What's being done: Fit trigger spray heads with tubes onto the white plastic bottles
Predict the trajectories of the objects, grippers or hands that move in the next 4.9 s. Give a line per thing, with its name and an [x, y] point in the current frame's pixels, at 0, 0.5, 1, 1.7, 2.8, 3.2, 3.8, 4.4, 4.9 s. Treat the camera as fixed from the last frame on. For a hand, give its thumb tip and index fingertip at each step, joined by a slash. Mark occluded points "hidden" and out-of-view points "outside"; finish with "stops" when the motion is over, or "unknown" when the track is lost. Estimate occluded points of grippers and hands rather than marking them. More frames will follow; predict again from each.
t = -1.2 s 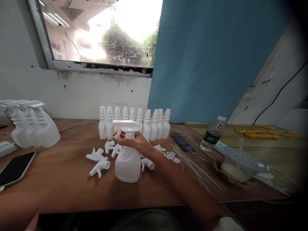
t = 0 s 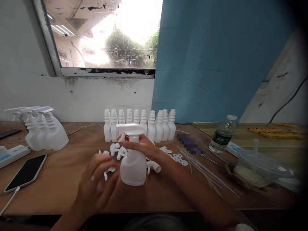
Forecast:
white spray bottle with trigger head: [133, 160] [105, 134] [61, 129] [63, 132] [66, 134] stops
white trigger spray head: [109, 171] [109, 171] [109, 171] [109, 171] [138, 173] [142, 175] [142, 178] stops
small white ring gasket: hidden hidden hidden hidden hidden [162, 163] [143, 172] [141, 175] hidden
left hand: [117, 171]/[116, 159] [96, 146]/[91, 137] [65, 135]/[54, 134] [67, 136]/[56, 135] [128, 179]/[136, 171] [136, 184]/[140, 174] [136, 186]/[141, 177] [136, 184]/[143, 178] [135, 183]/[140, 177]
right hand: [124, 145]/[121, 141] [149, 141]/[144, 128] [165, 172]/[162, 176] [159, 179]/[158, 185] [182, 163]/[178, 155] [165, 166]/[162, 166] [146, 188]/[141, 177] [145, 185]/[141, 180] [178, 162]/[175, 162]

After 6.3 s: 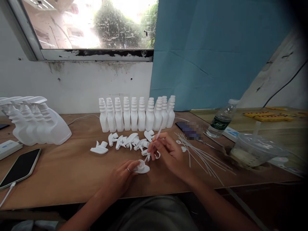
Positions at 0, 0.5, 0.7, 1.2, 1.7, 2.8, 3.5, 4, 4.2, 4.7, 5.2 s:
white trigger spray head: [141, 167] [142, 168] [142, 168] [141, 168] [142, 168] [146, 178] [209, 156] [204, 143] [203, 137] [198, 124] [143, 108]
white plastic bottle: [103, 117] [103, 117] [103, 117] [103, 117] [103, 117] [103, 117] [104, 116] [99, 120] [105, 125] [124, 133] [137, 144]
thin white dip tube: [155, 141] [151, 145] [143, 143] [147, 149] [146, 151] hidden [182, 136] [173, 133] [169, 133] [160, 130] hidden
left hand: [136, 171]/[140, 163] [136, 170]/[142, 167] [135, 171]/[141, 167] [133, 171]/[137, 165] [133, 171]/[138, 165] [147, 179]/[142, 169] [106, 123]/[101, 114] [91, 127]/[94, 117] [95, 129]/[102, 120] [111, 137]/[119, 128] [129, 152]/[134, 137]
right hand: [156, 142]/[154, 143] [145, 156]/[145, 160] [144, 159]/[146, 163] [142, 158]/[145, 163] [143, 159]/[145, 164] [153, 171]/[141, 170] [198, 159]/[199, 146] unknown

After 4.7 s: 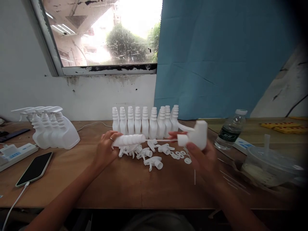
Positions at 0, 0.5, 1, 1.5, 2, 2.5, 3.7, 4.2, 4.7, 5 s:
white trigger spray head: [195, 135] [142, 119] [135, 124] [137, 126] [137, 125] [136, 125] [134, 126] [64, 101] [63, 111] [64, 111]
white plastic bottle: [126, 141] [137, 153] [138, 158] [138, 157] [139, 158] [137, 157] [137, 159] [80, 127] [75, 133] [74, 133]
left hand: [114, 145]/[122, 136] [130, 160]/[136, 145] [124, 134]/[121, 117] [132, 123]/[134, 122] [131, 123]/[134, 122] [131, 123]/[133, 122] [132, 166]/[133, 153] [77, 132]/[74, 128] [74, 137]/[68, 133] [75, 137]/[63, 131]
right hand: [184, 141]/[178, 133] [140, 126]/[136, 125] [136, 131]/[133, 130] [137, 135]/[135, 128] [132, 135]/[134, 126] [135, 135]/[132, 129] [126, 136]/[128, 138] [174, 154]/[171, 147] [184, 163]/[182, 162] [185, 163]/[183, 162]

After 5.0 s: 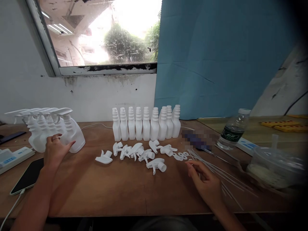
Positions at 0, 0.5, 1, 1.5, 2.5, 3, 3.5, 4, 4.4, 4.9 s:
white trigger spray head: [104, 158] [106, 159] [135, 177] [148, 181] [148, 184] stops
thin white dip tube: hidden hidden hidden hidden hidden hidden hidden hidden [204, 148] [161, 143]
small white ring gasket: hidden hidden [178, 164] [181, 164] [149, 179] [148, 178] hidden hidden hidden hidden
left hand: [74, 139]/[61, 134] [108, 163]/[110, 152] [133, 183]/[134, 175] [142, 186]/[147, 175] [144, 192]/[147, 180] [145, 191]/[152, 181] [144, 191]/[152, 183] [143, 190]/[147, 180] [142, 191]/[146, 176] [142, 193]/[145, 174]
right hand: [190, 166]/[188, 165] [185, 166]/[183, 162] [182, 165]/[181, 169] [184, 163]/[180, 163] [157, 187]/[151, 184] [153, 188]/[147, 184] [151, 196]/[145, 178] [214, 161]/[210, 162] [213, 152]/[212, 152] [158, 143]/[162, 159]

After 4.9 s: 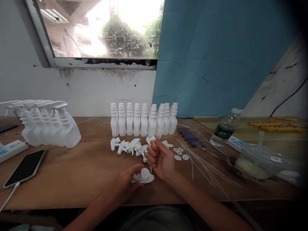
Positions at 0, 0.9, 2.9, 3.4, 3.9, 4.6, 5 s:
white trigger spray head: [145, 176] [143, 179] [235, 162] [230, 164] [191, 145] [146, 124] [144, 123]
white plastic bottle: [115, 121] [115, 121] [111, 121] [115, 125] [135, 145] [145, 159] [144, 160]
thin white dip tube: [160, 137] [148, 145] [175, 133] [165, 132] hidden hidden hidden
left hand: [139, 184]/[142, 167] [140, 185]/[141, 175] [111, 129]/[109, 122] [107, 128]/[110, 121] [122, 149]/[128, 139] [139, 171]/[140, 153] [132, 143]/[132, 128]
right hand: [157, 138]/[160, 153] [146, 146]/[148, 162] [212, 155]/[214, 151] [209, 158]/[208, 153] unknown

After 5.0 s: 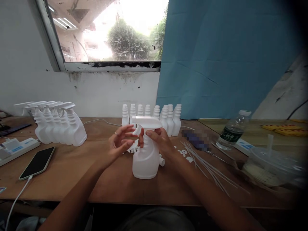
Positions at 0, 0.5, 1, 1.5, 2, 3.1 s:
white trigger spray head: [146, 123] [147, 125] [148, 124] [148, 125] [147, 125] [81, 109]
white plastic bottle: [145, 159] [146, 160] [147, 160] [147, 160] [147, 159] [90, 133]
left hand: [134, 142]/[134, 128] [144, 125]/[143, 120] [142, 125]/[141, 119] [142, 125]/[142, 120] [141, 155]/[135, 134] [88, 139]/[81, 136]
right hand: [146, 132]/[142, 137] [147, 136]/[145, 131] [146, 135]/[143, 129] [146, 135]/[144, 134] [145, 136]/[142, 136] [176, 152]/[175, 143]

